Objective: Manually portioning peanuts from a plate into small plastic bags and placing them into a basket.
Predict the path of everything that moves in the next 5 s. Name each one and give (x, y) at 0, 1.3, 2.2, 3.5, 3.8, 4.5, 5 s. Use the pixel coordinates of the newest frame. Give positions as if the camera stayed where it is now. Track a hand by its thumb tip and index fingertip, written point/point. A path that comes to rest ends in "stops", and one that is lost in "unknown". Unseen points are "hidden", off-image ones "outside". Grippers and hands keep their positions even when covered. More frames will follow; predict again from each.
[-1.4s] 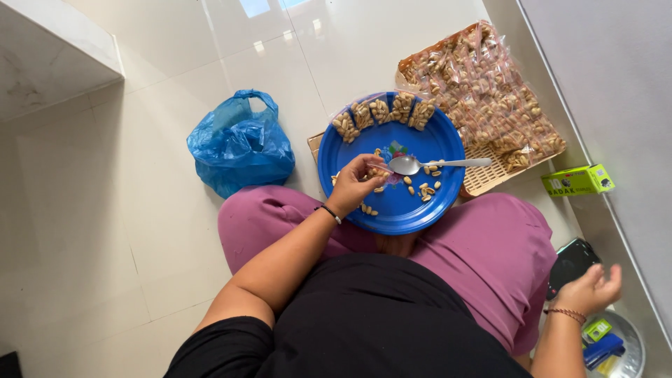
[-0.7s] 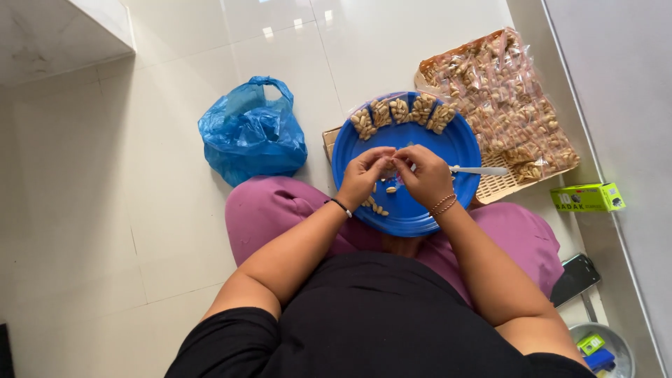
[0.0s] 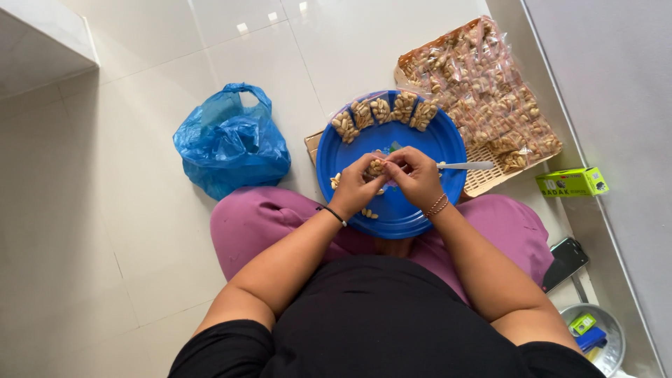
small clear bag of peanuts: (378, 167) (383, 168) (389, 156) (377, 158) (383, 157) (411, 116) (411, 116)
left hand: (389, 174)/(387, 161) (383, 164)/(383, 164) (394, 163)/(388, 140) (385, 162)/(385, 145) (386, 163)/(384, 148) stops
right hand: (387, 162)/(387, 162) (387, 167)/(389, 166) (405, 151)/(402, 155) (383, 160)/(385, 159) (392, 156)/(392, 153) (475, 106)/(469, 94) (514, 150)/(519, 144)

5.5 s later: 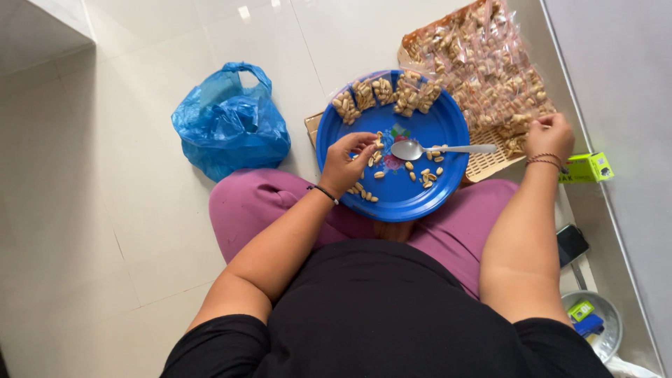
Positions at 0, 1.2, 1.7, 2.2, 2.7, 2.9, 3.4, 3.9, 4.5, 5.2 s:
small clear bag of peanuts: (537, 126) (382, 149) (385, 141) (376, 149) (383, 157) (380, 159) (384, 152) (380, 147) (378, 143) (380, 152)
left hand: (376, 149)/(376, 138) (387, 163)/(385, 141) (389, 162)/(380, 128) (390, 159)/(378, 157) (385, 163)/(387, 151) (388, 169)/(389, 149) (391, 161)/(387, 147) (385, 158)/(379, 131) (382, 154)/(382, 132) (392, 164)/(393, 142)
right hand: (539, 125)/(540, 125) (391, 151)/(393, 144) (385, 148)/(392, 139) (374, 163)/(379, 141) (373, 165)/(389, 153) (373, 170)/(374, 146) (379, 157)/(388, 148) (384, 151)/(392, 143) (371, 157)/(377, 129) (379, 155)/(385, 144)

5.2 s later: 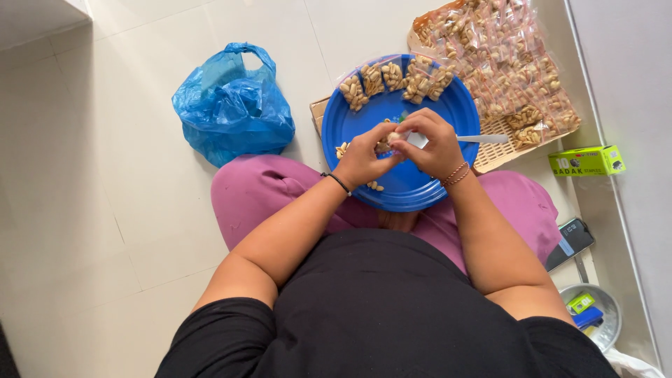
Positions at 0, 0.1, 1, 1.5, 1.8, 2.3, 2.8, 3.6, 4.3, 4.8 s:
small clear bag of peanuts: (391, 140) (389, 136) (388, 87) (383, 84) stops
small clear bag of peanuts: (566, 120) (566, 120) (566, 120) (563, 121) (564, 127) (566, 125) (574, 109) (372, 130) (373, 128) (377, 125)
left hand: (403, 152)/(405, 130) (397, 141)/(397, 127) (388, 129)/(387, 112) (386, 130)/(388, 118) (386, 131)/(388, 120) (386, 133)/(388, 123) (389, 135)/(391, 124) (389, 134)/(387, 121) (385, 132)/(385, 119) (384, 128)/(386, 117)
right hand: (391, 142)/(397, 131) (391, 140)/(401, 131) (397, 71)/(399, 69) (567, 129)/(567, 122) (549, 138)/(561, 128) (550, 135)/(550, 138) (574, 102)/(578, 103) (405, 123)/(399, 119) (389, 126)/(389, 122) (389, 128)/(393, 124)

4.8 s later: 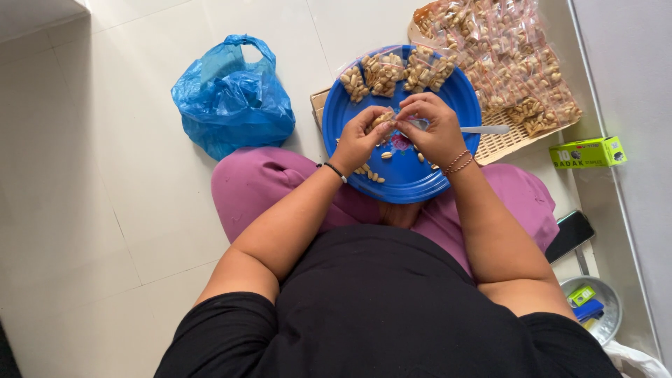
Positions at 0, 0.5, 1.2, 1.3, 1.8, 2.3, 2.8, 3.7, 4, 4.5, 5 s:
small clear bag of peanuts: (382, 120) (381, 122) (383, 126) (384, 124) (389, 121) (391, 123) (382, 132) (387, 124) (389, 121) (395, 118) (405, 114)
left hand: (388, 123)/(391, 112) (389, 123)/(392, 113) (388, 124)/(395, 117) (387, 125)/(393, 121) (394, 128)/(395, 118) (395, 133)/(392, 129) (373, 112)/(388, 110) (395, 134)/(392, 114) (394, 132)/(391, 107) (393, 133)/(391, 119) (398, 138)/(390, 101)

